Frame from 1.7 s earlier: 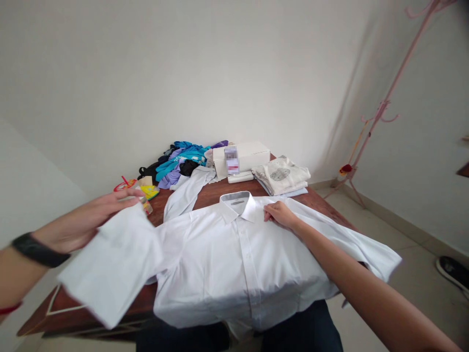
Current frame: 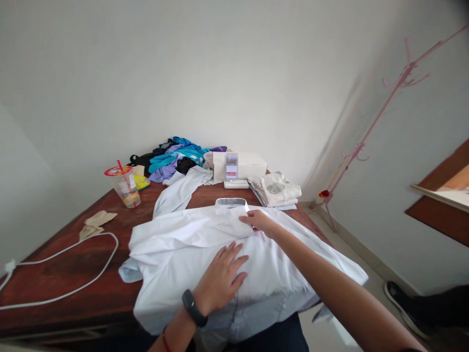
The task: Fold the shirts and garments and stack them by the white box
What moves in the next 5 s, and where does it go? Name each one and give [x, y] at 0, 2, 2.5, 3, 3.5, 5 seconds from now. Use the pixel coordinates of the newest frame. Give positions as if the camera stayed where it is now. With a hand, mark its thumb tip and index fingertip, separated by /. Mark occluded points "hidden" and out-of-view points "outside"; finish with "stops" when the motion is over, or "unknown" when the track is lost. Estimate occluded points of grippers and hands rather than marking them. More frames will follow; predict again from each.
white collared dress shirt: [231, 269] [235, 266] [235, 264] [239, 262] [241, 262] [233, 264]
left hand: [244, 274]/[250, 259] [202, 272]/[201, 251] [181, 269]/[177, 262] [183, 266]/[175, 270] [184, 270]/[177, 258] unknown
right hand: [237, 218]/[242, 221] [288, 233]/[289, 223] [292, 238]/[286, 231] [303, 222]/[299, 218] [319, 206]/[316, 203] [304, 247]/[300, 245]

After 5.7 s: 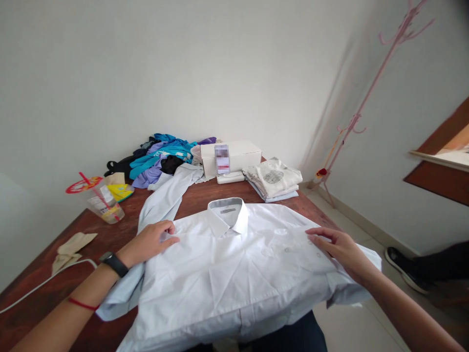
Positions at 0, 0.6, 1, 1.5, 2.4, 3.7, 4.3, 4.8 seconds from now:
white collared dress shirt: [234, 269] [233, 268] [234, 269] [236, 274] [230, 280] [233, 279] [235, 269] [235, 263]
left hand: [179, 237]/[173, 237] [161, 234]/[148, 238] [157, 228]/[152, 227] [182, 284]/[180, 253] [129, 342]/[133, 320] [230, 239]/[225, 219] [225, 229]/[215, 224] [225, 214]/[217, 197]
right hand: [308, 237]/[306, 235] [297, 236]/[293, 231] [299, 236]/[293, 232] [271, 250]/[265, 228] [131, 245]/[147, 235] unknown

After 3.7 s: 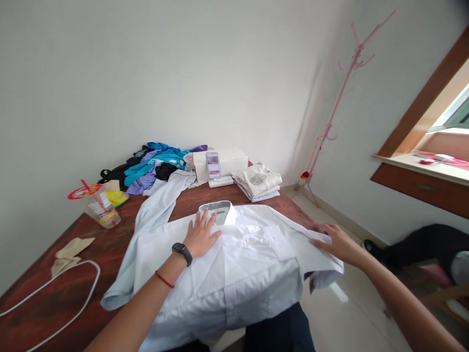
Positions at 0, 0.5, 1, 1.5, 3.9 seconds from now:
white collared dress shirt: [224, 269] [225, 260] [226, 257] [225, 260] [227, 267]
left hand: [221, 234]/[216, 218] [217, 227]/[208, 223] [216, 214]/[209, 199] [233, 234]/[222, 215] [189, 282]/[193, 287]

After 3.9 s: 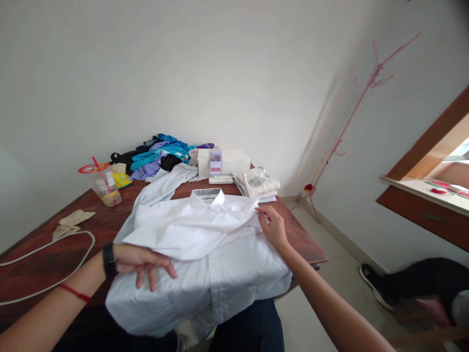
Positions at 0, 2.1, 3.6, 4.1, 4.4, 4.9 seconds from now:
left hand: [172, 262]/[176, 269] [136, 237]/[128, 244] [128, 208]/[124, 199] [148, 219]/[146, 217] [146, 223]/[147, 219] [177, 230]/[179, 215]
right hand: [261, 214]/[255, 211] [242, 256]/[242, 247] unknown

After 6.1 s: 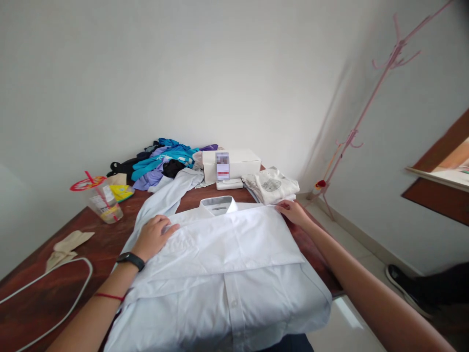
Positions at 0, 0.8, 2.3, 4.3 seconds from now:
white collared dress shirt: [224, 272] [224, 269] [227, 280] [206, 294]
left hand: [178, 225]/[173, 227] [169, 227]/[163, 220] [250, 248]/[248, 228] [232, 193]/[226, 196]

